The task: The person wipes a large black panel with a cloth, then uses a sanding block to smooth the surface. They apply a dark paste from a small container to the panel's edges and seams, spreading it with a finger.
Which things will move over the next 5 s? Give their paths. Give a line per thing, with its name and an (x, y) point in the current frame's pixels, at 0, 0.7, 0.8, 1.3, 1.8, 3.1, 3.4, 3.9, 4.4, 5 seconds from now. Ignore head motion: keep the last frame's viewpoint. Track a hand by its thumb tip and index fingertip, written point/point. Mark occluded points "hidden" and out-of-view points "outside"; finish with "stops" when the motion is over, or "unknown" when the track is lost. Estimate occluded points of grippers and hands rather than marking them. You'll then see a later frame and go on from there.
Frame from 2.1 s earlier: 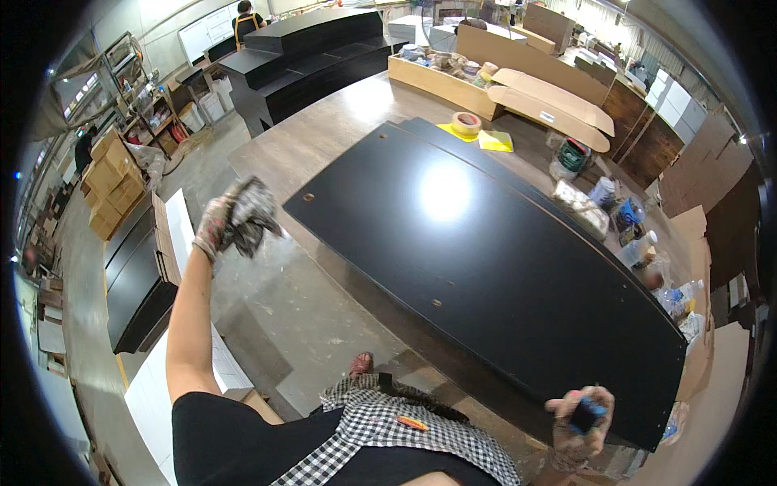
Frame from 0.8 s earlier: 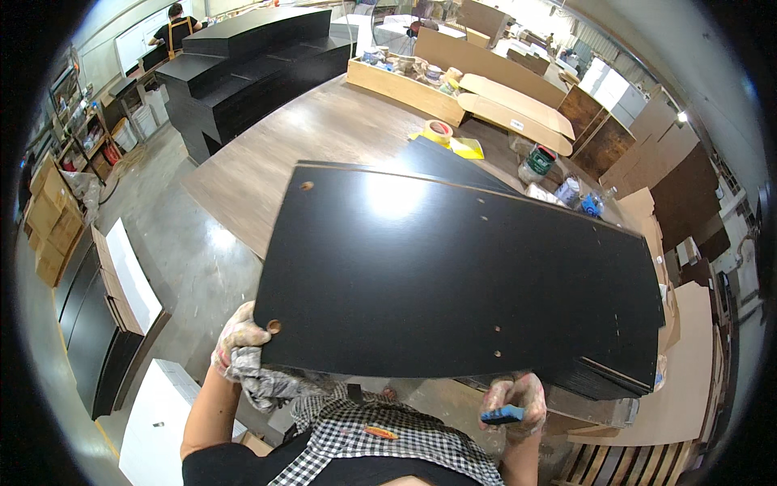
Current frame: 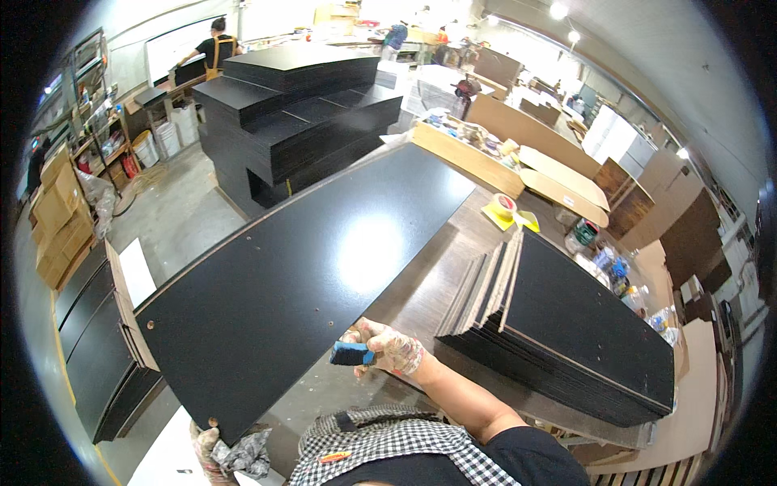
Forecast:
long black panel: (318, 270) (352, 230) (355, 222) (364, 220) stops
stained gray-white cloth: (245, 454) (312, 364) (320, 357) (316, 345) (354, 403) (461, 384) (483, 392) (561, 425) (578, 428) (619, 428)
blue sanding block: (352, 354) (408, 365) (425, 371) (537, 378) (509, 344) (568, 373) (607, 383) (627, 405) (659, 415) (665, 407)
left hand: (213, 428)/(205, 400) (298, 341)/(294, 331) (306, 334)/(302, 326) (306, 319)/(307, 320) (358, 370)/(362, 372) (470, 392)/(469, 389) (494, 400)/(492, 396) (569, 432)/(563, 425) (584, 433)/(579, 425) (621, 430)/(620, 421)
right hand: (370, 343)/(365, 334) (430, 359)/(405, 336) (448, 370)/(425, 344) (543, 401)/(551, 372) (513, 365)/(519, 348) (559, 397)/(573, 378) (598, 399)/(611, 385) (621, 423)/(632, 411) (658, 422)/(665, 415) (657, 419)/(669, 408)

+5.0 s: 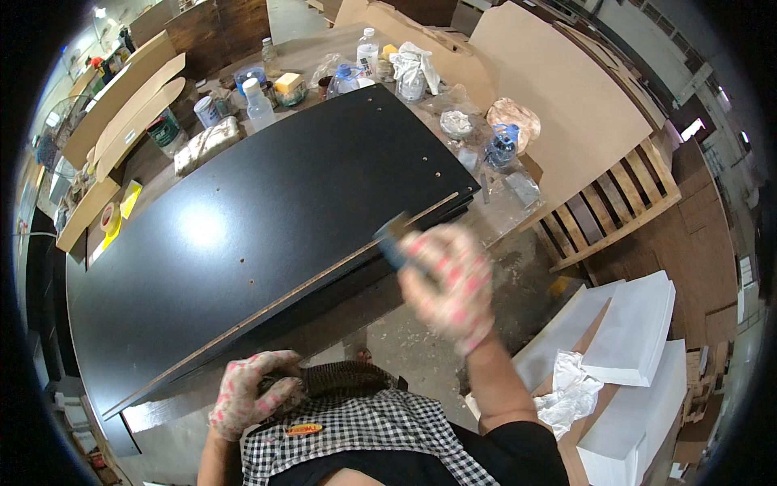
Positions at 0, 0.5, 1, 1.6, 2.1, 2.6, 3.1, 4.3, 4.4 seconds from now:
stained gray-white cloth: (279, 391) (270, 402) (212, 443) (191, 470) (109, 433) (359, 203) (301, 235) (349, 124) (438, 146)
blue sanding block: (397, 242) (447, 216) (214, 354) (103, 414) (206, 303) (534, 215) (498, 189) (528, 214) (529, 213)
left hand: (294, 384)/(293, 358) (279, 399)/(279, 367) (214, 431)/(208, 408) (181, 461)/(177, 447) (105, 451)/(102, 433) (394, 266)/(410, 219) (332, 295)/(338, 251) (351, 167)/(347, 121) (433, 197)/(444, 149)
right hand: (407, 274)/(406, 241) (452, 234)/(450, 212) (229, 369)/(212, 351) (110, 418)/(107, 408) (238, 325)/(199, 302) (555, 234)/(551, 211) (509, 210)/(510, 186) (541, 236)/(534, 210) (541, 235)/(536, 208)

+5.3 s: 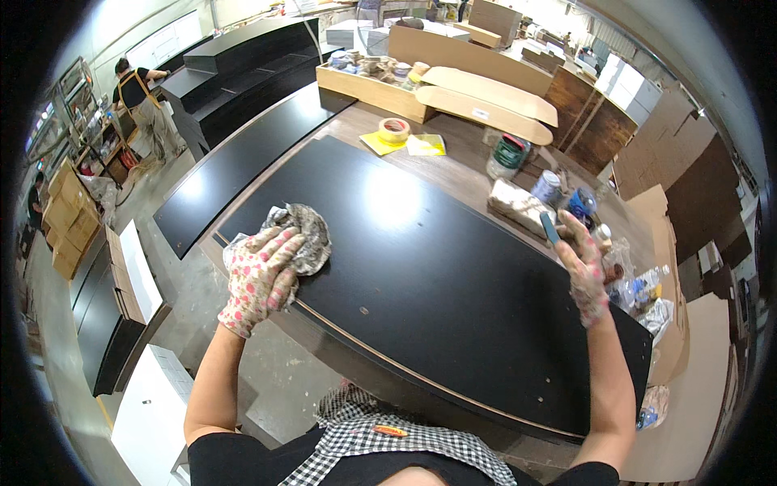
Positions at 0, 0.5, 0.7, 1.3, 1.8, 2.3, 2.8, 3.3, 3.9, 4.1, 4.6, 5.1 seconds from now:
long black panel: (437, 279) (433, 315) (427, 343) stops
stained gray-white cloth: (295, 237) (329, 288) (306, 252) (300, 240) (384, 203) (484, 243) (476, 240) (512, 263) (526, 290) (482, 309) (348, 246) (356, 242)
blue sanding block: (550, 231) (549, 263) (490, 241) (389, 175) (503, 244) (569, 300) (589, 322) (637, 358) (589, 315) (584, 298) (420, 195) (416, 194)
left hand: (300, 276)/(304, 242) (324, 333)/(335, 296) (295, 276)/(300, 258) (283, 252)/(287, 245) (366, 193)/(361, 196) (477, 236)/(474, 226) (471, 233)/(466, 224) (504, 261)/(502, 252) (513, 287)/(515, 280) (465, 307)/(467, 300) (340, 289)/(348, 240) (339, 284)/(355, 237)
right hand: (562, 252)/(564, 223) (554, 272)/(562, 247) (497, 258)/(498, 237) (400, 189)/(395, 174) (513, 273)/(513, 249) (576, 322)/(579, 304) (593, 346)/(595, 326) (640, 371)/(643, 359) (591, 329)/(595, 317) (583, 313)/(584, 296) (429, 208)/(422, 194) (429, 209)/(419, 192)

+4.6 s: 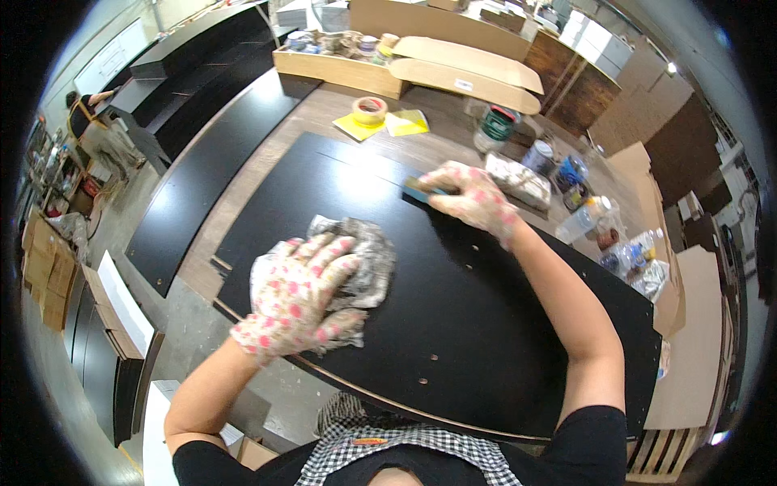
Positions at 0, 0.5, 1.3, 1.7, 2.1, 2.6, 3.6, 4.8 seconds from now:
long black panel: (425, 304) (425, 304) (425, 304) (425, 304) (489, 332) (451, 298) (563, 335) (446, 296)
stained gray-white cloth: (354, 267) (364, 261) (613, 323) (653, 342) (411, 198) (408, 236) (655, 377) (398, 381)
blue sanding block: (421, 190) (416, 189) (675, 348) (655, 385) (653, 382) (653, 377) (666, 432) (544, 238)
left hand: (355, 318)/(354, 260) (352, 312)/(361, 255) (596, 350)/(610, 321) (639, 363)/(649, 343) (410, 225)/(406, 188) (370, 244)/(376, 210) (633, 393)/(649, 375) (361, 402)/(385, 370)
right hand: (435, 204)/(423, 187) (434, 204)/(419, 185) (673, 361)/(679, 344) (650, 398)/(667, 382) (656, 395)/(663, 390) (656, 390)/(661, 387) (662, 442)/(670, 435) (556, 252)/(566, 217)

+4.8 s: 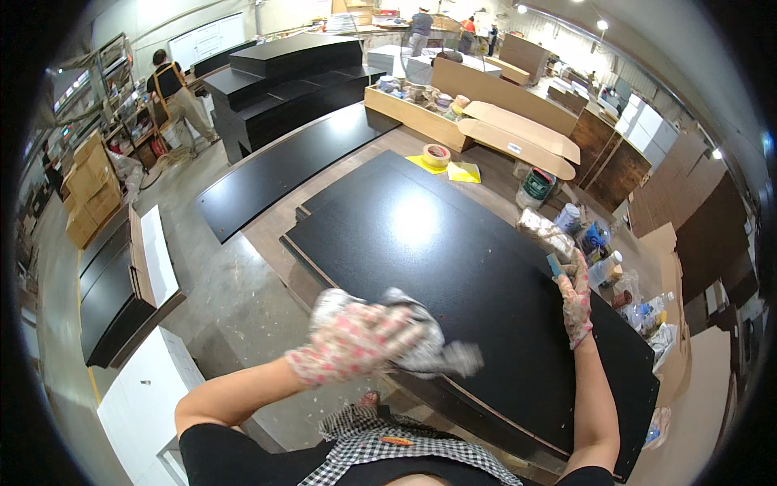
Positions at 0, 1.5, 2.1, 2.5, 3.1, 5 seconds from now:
long black panel: (467, 298) (459, 355) (461, 377) stops
stained gray-white cloth: (415, 338) (500, 146) (455, 301) (468, 305) (454, 351) (404, 295)
blue sanding block: (555, 266) (611, 320) (439, 201) (462, 210) (301, 252) (454, 217)
left hand: (377, 354)/(409, 318) (509, 163)/(512, 155) (422, 323)/(438, 296) (428, 327)/(447, 303) (423, 348)/(439, 330) (367, 321)/(412, 275)
right hand: (563, 277)/(574, 251) (612, 334)/(618, 317) (443, 212)/(442, 198) (461, 216)/(458, 200) (321, 256)/(315, 240) (462, 239)/(460, 223)

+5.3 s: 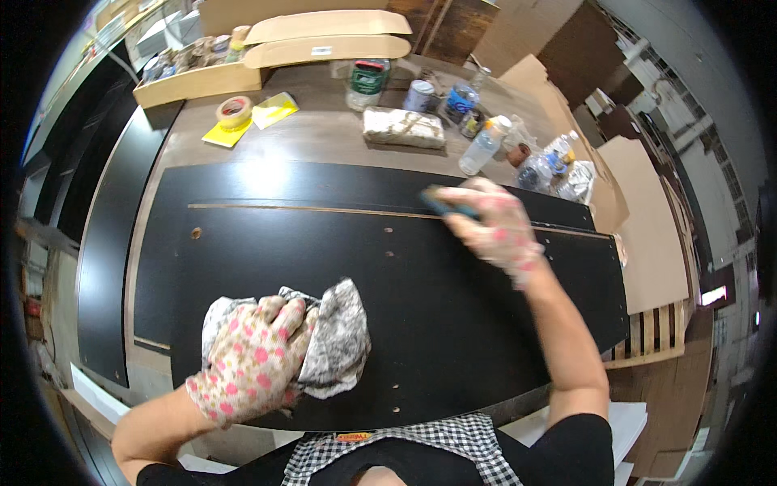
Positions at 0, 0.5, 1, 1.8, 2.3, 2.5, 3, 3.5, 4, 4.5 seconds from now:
stained gray-white cloth: (325, 338) (404, 304) (469, 310) (499, 315) (538, 326) (542, 327) (540, 332) (550, 329) (405, 326) (332, 336)
blue sanding block: (443, 203) (484, 217) (575, 230) (601, 233) (620, 236) (614, 235) (559, 218) (609, 236) (407, 201) (185, 192)
left hand: (291, 390)/(309, 324) (361, 344)/(379, 294) (434, 344)/(451, 303) (473, 351)/(495, 309) (509, 359)/(530, 321) (514, 358)/(532, 322) (506, 361)/(533, 325) (516, 359)/(542, 323) (369, 376)/(405, 303) (310, 386)/(309, 314)
right hand: (450, 226)/(442, 200) (508, 237)/(503, 219) (566, 236)/(562, 222) (593, 238)/(590, 225) (621, 240)/(621, 232) (614, 241)/(616, 231) (566, 237)/(564, 228) (609, 244)/(612, 233) (422, 216)/(410, 195) (196, 197)/(184, 190)

